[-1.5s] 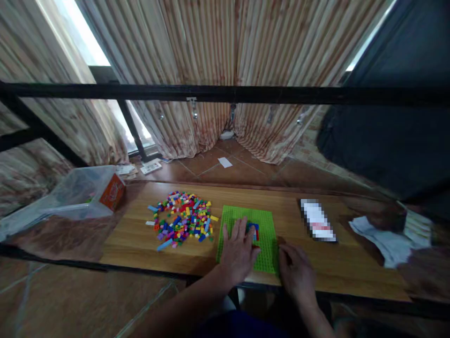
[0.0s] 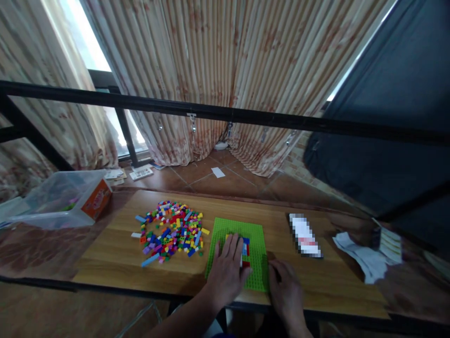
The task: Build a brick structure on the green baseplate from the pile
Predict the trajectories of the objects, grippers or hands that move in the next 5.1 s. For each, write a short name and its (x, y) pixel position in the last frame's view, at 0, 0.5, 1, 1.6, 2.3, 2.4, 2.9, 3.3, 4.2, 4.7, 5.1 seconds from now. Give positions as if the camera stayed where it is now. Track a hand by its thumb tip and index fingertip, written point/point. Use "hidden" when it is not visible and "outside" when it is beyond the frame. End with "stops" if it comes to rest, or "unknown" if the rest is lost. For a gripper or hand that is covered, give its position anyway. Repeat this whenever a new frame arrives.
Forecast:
left hand: (247, 268)/(243, 241) (245, 268)/(242, 240) (245, 267)/(240, 238) (223, 255)/(222, 233) (223, 280)/(223, 244) (223, 280)/(225, 245) (220, 278)/(225, 248) (221, 275)/(224, 248) (224, 271)/(230, 258) (223, 274)/(237, 253) (224, 274)/(238, 252)
right hand: (271, 268)/(268, 264) (271, 267)/(266, 263) (271, 267)/(266, 264) (271, 267)/(269, 263) (272, 268)/(275, 264) (273, 268)/(276, 265) (276, 269)/(278, 267) (276, 270)/(274, 266) (274, 269)/(268, 264) stops

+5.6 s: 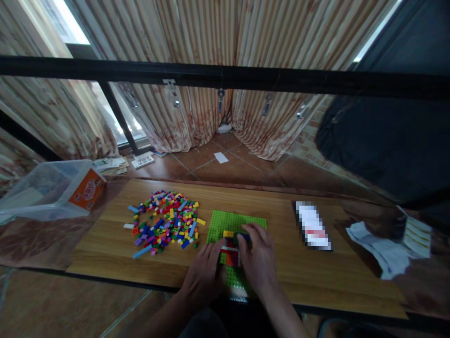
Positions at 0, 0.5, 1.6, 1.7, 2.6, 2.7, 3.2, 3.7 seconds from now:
left hand: (219, 266)/(227, 242) (218, 266)/(224, 259) (217, 267)/(222, 261) (217, 266)/(222, 261) (216, 262)/(221, 258) stops
right hand: (242, 235)/(242, 226) (214, 226)/(223, 215) (222, 239)/(223, 231) stops

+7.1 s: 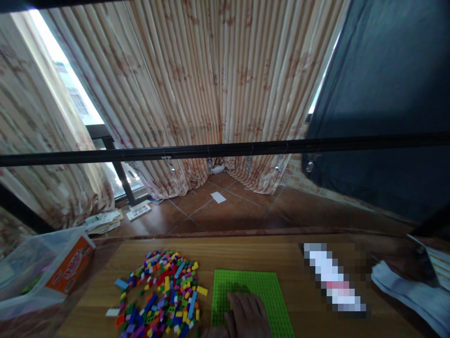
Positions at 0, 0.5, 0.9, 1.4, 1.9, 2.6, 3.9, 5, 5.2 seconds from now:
pile of colorful bricks: (159, 294) (159, 294) (159, 294) (159, 294) (159, 294) (159, 294) (159, 294) (168, 300) (171, 298)
right hand: (232, 310)/(228, 297) (233, 310)/(228, 297) (232, 311)/(228, 299) (270, 298)/(262, 287) (268, 308)/(263, 297) (258, 314)/(259, 298) (259, 316)/(262, 299) stops

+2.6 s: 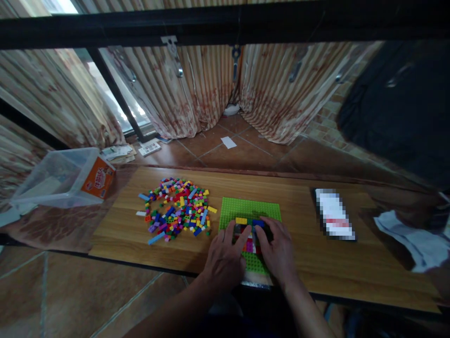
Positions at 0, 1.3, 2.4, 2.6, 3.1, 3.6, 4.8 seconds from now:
left hand: (236, 255)/(249, 227) (188, 249)/(194, 236) (164, 190)/(161, 181) (168, 175)/(169, 172) (173, 181)/(180, 185) (170, 191)/(178, 193) (194, 186)/(197, 186)

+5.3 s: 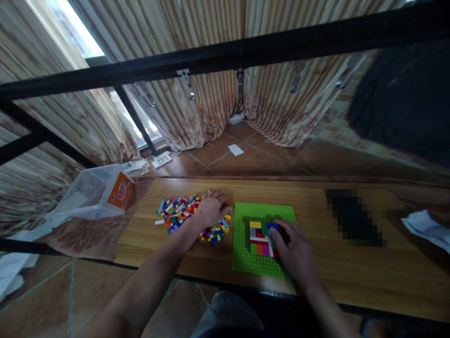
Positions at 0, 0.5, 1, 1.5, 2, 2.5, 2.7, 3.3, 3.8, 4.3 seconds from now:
left hand: (230, 208)/(229, 203) (230, 221)/(231, 214) (232, 223)/(235, 222) (228, 227)/(230, 225) (207, 253)/(185, 227) (209, 245)/(188, 215) (209, 242)/(190, 212) (168, 213)/(161, 203) (162, 205)/(164, 197) (161, 212)/(165, 204)

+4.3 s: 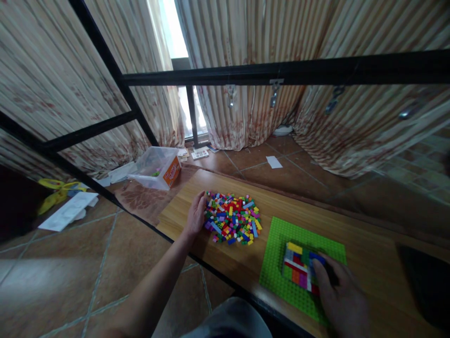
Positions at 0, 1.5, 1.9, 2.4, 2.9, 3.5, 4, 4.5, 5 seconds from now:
small lime green brick: hidden (233, 215) (284, 258) (296, 254) (294, 254) (284, 253) (278, 255) (279, 251) hidden
left hand: (203, 198)/(206, 193) (235, 226)/(236, 219) (285, 253)/(290, 256) (295, 254)/(302, 259) (298, 253)/(300, 257) (289, 256)/(293, 251) (284, 255)/(289, 239) (281, 254)/(288, 238) (284, 265)/(286, 240)
right hand: (315, 264)/(317, 257) (316, 261)/(316, 252) (316, 259)/(316, 251) (316, 259)/(316, 251) (316, 259)/(316, 250) (317, 259)/(316, 250) (317, 260)/(317, 251) (304, 268)/(303, 252) (290, 270)/(291, 251)

